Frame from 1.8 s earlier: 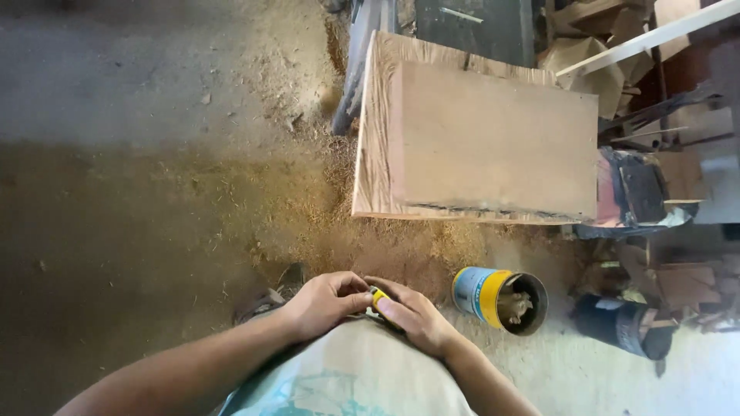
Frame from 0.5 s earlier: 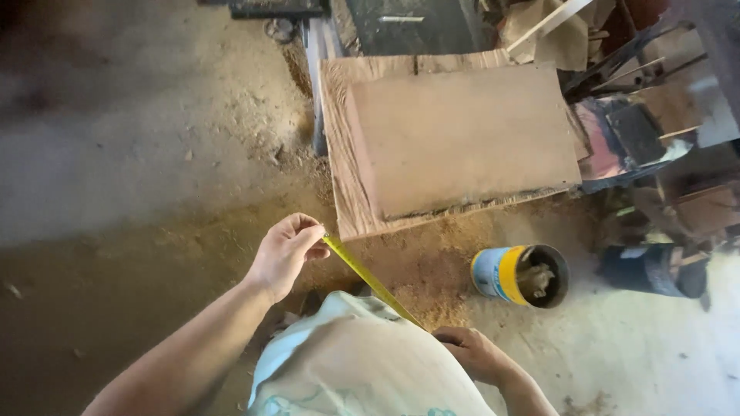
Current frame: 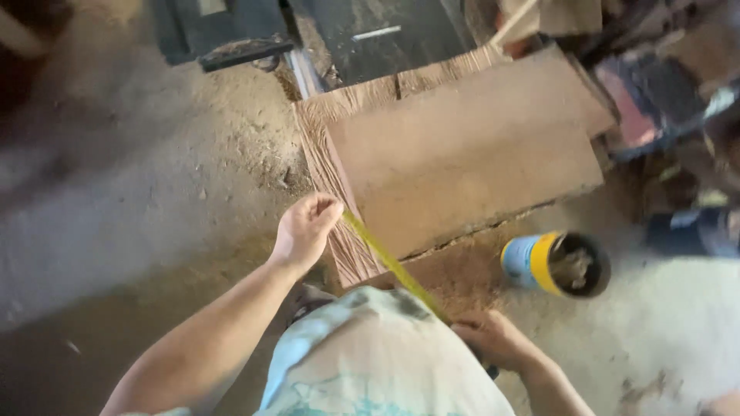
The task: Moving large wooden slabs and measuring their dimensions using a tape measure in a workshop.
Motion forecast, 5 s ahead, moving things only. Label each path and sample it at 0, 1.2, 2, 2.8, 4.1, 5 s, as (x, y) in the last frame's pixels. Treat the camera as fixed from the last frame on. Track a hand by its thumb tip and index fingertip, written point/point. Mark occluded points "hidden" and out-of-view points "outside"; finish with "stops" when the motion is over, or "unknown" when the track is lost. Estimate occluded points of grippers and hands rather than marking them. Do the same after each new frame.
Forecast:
yellow and black tape measure: (476, 347) (409, 285) (409, 285) (405, 289) (400, 291) (399, 293)
left hand: (338, 206)/(340, 213) (341, 109)/(335, 113) (339, 112)/(333, 118) stops
right hand: (453, 330)/(460, 343) (403, 248)/(399, 262) (403, 249)/(396, 264) (404, 251)/(399, 260) (397, 255)/(391, 261) (397, 254)/(390, 261)

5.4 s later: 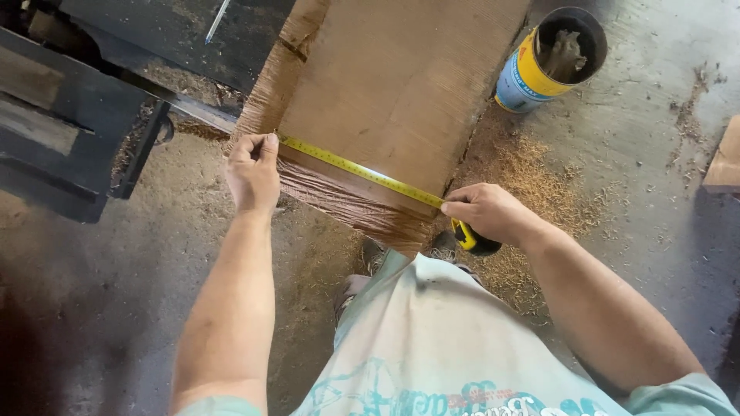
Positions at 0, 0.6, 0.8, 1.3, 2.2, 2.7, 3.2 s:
yellow and black tape measure: (474, 236) (473, 235) (473, 236) (480, 252) (686, 203) (722, 116) (708, 32)
left hand: (274, 136)/(276, 142) (274, 136)/(277, 142) (274, 136)/(276, 142) (276, 141)/(269, 138) (610, 185)/(605, 179) (661, 121)/(643, 121) outside
right hand: (443, 206)/(444, 218) (444, 205)/(440, 214) (442, 207)/(442, 216) (452, 224)/(451, 233) (681, 179)/(636, 158) (732, 119)/(677, 99) (701, 31)/(682, 19)

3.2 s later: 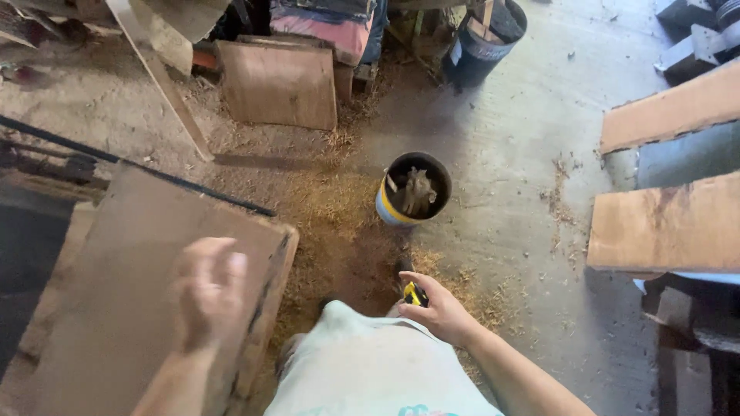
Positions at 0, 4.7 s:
right hand: (401, 307)/(401, 274) (406, 171)/(393, 154)

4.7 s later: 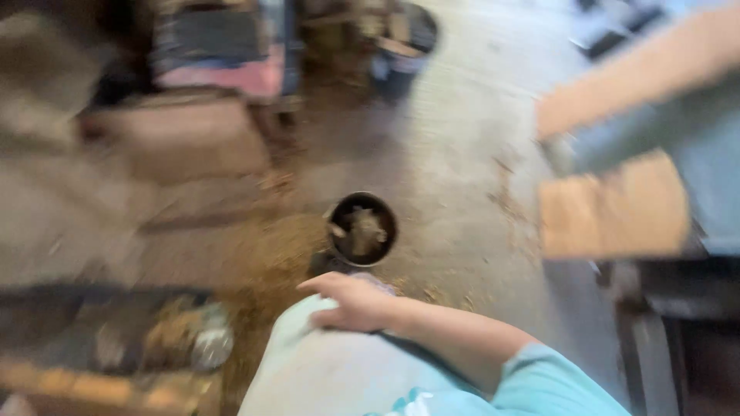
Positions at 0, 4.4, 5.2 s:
light rough wooden slab with bark edge: (185, 139) hidden (96, 180)

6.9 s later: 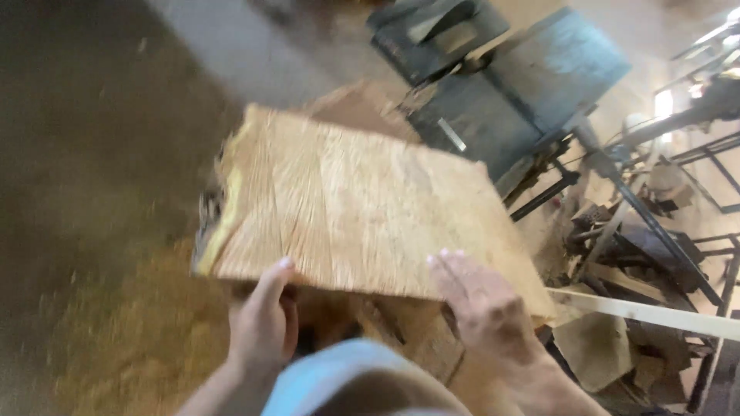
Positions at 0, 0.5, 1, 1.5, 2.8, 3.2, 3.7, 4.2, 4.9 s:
yellow and black tape measure: (459, 240) (459, 240) (459, 240) (459, 240) (398, 279) stops
light rough wooden slab with bark edge: (364, 214) (405, 161) (396, 123) (468, 95) (435, 41) (430, 36) (430, 34) (424, 34) (422, 34)
left hand: (291, 266)/(279, 271) (332, 216)/(313, 184) (358, 148)/(349, 94) (356, 63)/(356, 25) outside outside outside outside outside
right hand: (456, 281)/(432, 259) (513, 203)/(485, 186) (535, 192)/(482, 138) (505, 185)/(537, 171) (420, 265)/(397, 253) (418, 266)/(397, 254) (417, 268)/(399, 255) (414, 269)/(398, 252) (411, 267)/(397, 253)

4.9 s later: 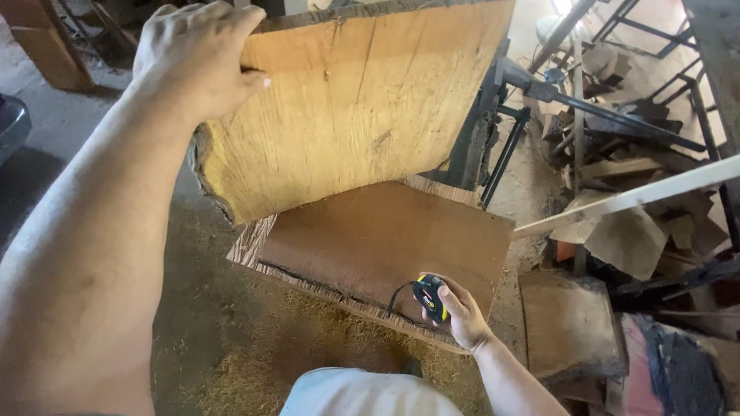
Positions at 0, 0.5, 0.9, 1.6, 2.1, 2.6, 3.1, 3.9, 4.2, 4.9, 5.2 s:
yellow and black tape measure: (431, 297) (432, 297) (434, 298) (437, 300) (436, 304) (431, 309) (472, 387) (412, 365) (395, 363) (373, 397) (393, 400)
light rough wooden slab with bark edge: (347, 110) (351, 116) (353, 107) (361, 110) (368, 114) (393, 133) (412, 239) (354, 259) (348, 263) (339, 267) (339, 267)
left hand: (270, 83)/(259, 6) (268, 94)/(255, 13) (275, 78)/(261, 15) (283, 101)/(263, 23) (293, 100)/(260, 38) (300, 144)/(279, 103) (317, 319)/(333, 299) (297, 383)/(317, 331) (326, 377)/(314, 339) (370, 408)/(396, 369) outside/(402, 373)
right hand: (442, 288)/(422, 278) (442, 286)/(423, 278) (445, 288)/(423, 279) (451, 291)/(425, 283) (452, 293)/(423, 287) (441, 299)/(416, 294) (490, 392)/(446, 366) (417, 364)/(391, 348) (382, 388)/(380, 356) (375, 412)/(380, 377) (401, 414)/(402, 383)

